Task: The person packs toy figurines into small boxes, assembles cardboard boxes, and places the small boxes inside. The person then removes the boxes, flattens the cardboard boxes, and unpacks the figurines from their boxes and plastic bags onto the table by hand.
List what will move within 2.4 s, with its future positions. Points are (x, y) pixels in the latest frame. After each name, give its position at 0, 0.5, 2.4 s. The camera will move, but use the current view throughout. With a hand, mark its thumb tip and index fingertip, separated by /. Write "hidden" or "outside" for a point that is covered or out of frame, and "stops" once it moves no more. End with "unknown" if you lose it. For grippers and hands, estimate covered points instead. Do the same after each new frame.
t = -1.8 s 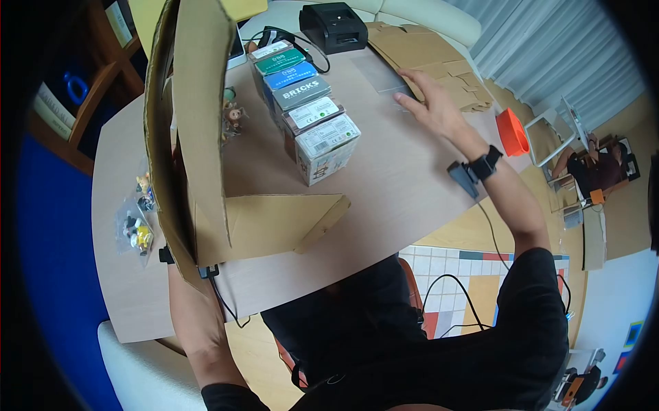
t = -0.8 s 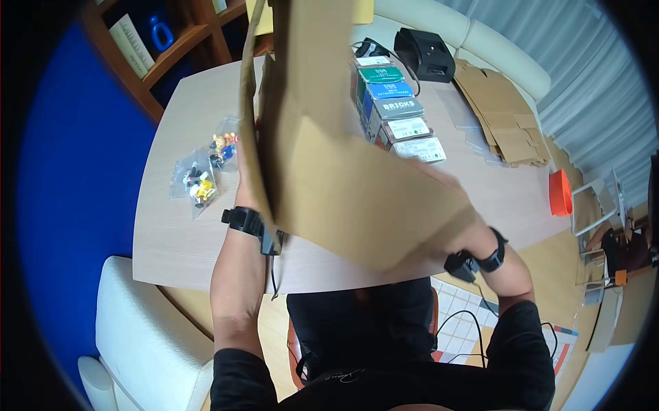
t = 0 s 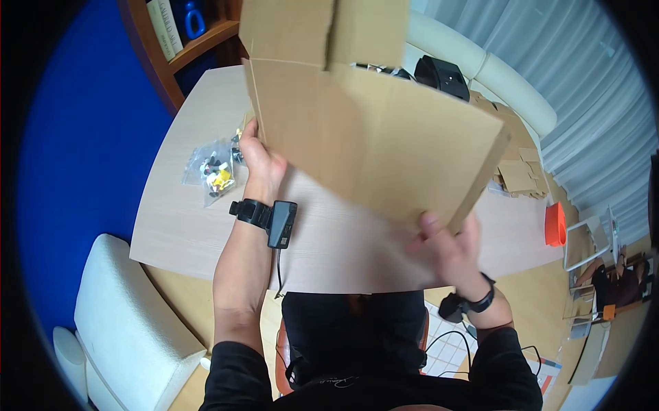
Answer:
brown cardboard box: (345, 108) (368, 118) (338, 148)
left hand: (252, 119)/(269, 107) (238, 100)/(256, 93) unknown
right hand: (427, 217)/(425, 191) (516, 128)/(509, 103) (374, 139)/(356, 104)

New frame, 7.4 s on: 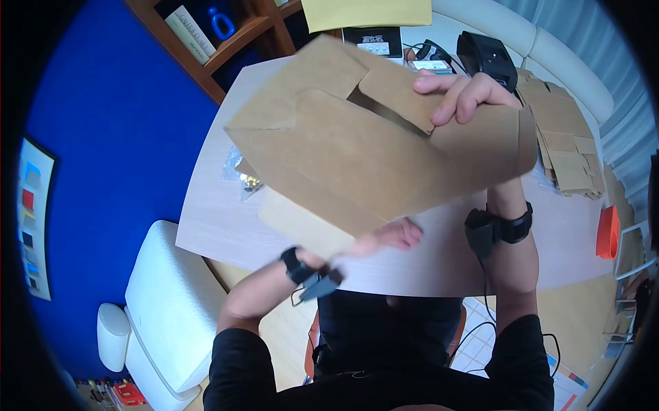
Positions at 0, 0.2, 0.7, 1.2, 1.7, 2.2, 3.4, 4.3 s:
brown cardboard box: (355, 144) (381, 160) (375, 191) (366, 196) (362, 196) (369, 204) (386, 203) (387, 202)
left hand: (399, 219)/(419, 212) (420, 354)/(453, 325) (391, 247)/(395, 206) (359, 203)/(364, 178) (343, 185)/(354, 152) (353, 186)/(360, 177) (352, 184)/(381, 179) (296, 157)/(304, 165)
right hand: (448, 128)/(462, 117) (450, 123)/(464, 123) (453, 133)/(449, 141) (410, 137)/(409, 150) (377, 158)/(380, 151) (394, 164)/(392, 152) (398, 161)/(407, 149) (433, 136)/(439, 136)

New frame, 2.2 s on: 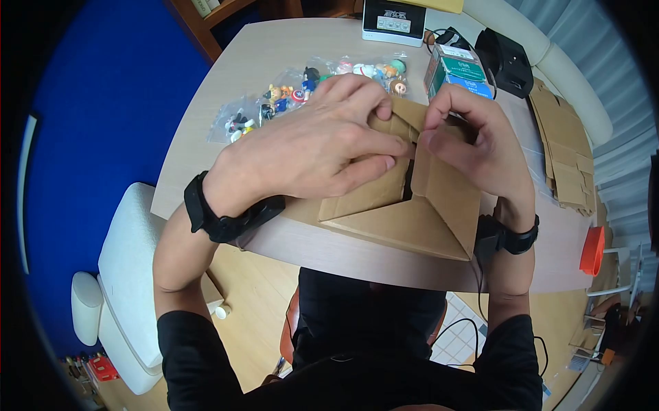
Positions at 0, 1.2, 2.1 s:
brown cardboard box: (396, 185) (420, 187) (413, 186)
left hand: (381, 162)/(389, 153) (383, 159)/(417, 159) (313, 119)/(314, 131)
right hand: (430, 144)/(432, 131) (441, 142)/(450, 131) (474, 124)/(472, 125)

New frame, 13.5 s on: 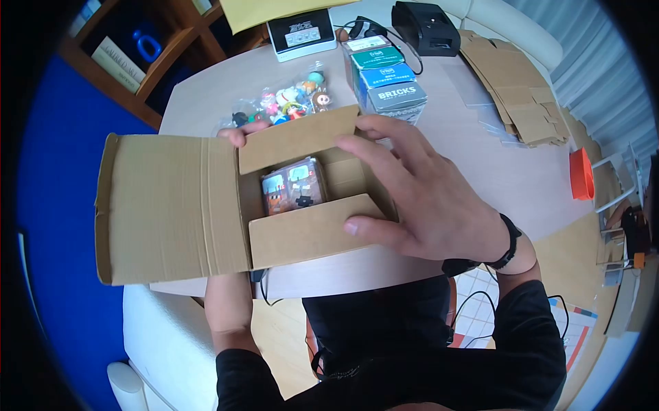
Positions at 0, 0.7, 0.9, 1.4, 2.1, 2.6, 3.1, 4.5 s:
brown cardboard box: (304, 195) (312, 175) (308, 181) (309, 193) (434, 237) (498, 172) (477, 105) (461, 97)
right hand: (359, 220)/(352, 147) (367, 234)/(354, 126) (364, 237)/(357, 150) (371, 246)/(362, 181) (415, 307)/(373, 291) (494, 208)/(478, 173) (475, 115)/(451, 81) (542, 120)/(558, 111)

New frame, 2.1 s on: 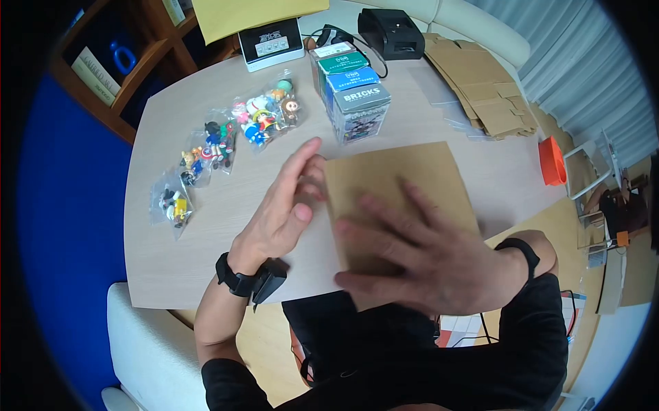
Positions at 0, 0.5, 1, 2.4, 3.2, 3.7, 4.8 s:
brown cardboard box: (402, 221) (457, 152) (433, 94) (417, 88) (417, 88) (417, 88) hidden
second brown cardboard box: (480, 85) (480, 85) (480, 85) (490, 81) (528, 63) (488, 14) (258, 125)
left hand: (304, 210)/(316, 141) (295, 162)/(319, 167) (297, 162)/(319, 169) (295, 160)/(315, 168) (295, 160)/(315, 168) (294, 160)/(314, 167) (155, 150)/(189, 129)
right hand: (392, 296)/(347, 281) (461, 194)/(442, 161) (437, 110)/(411, 79) (507, 113)/(523, 103) (554, 84)/(562, 76) unknown

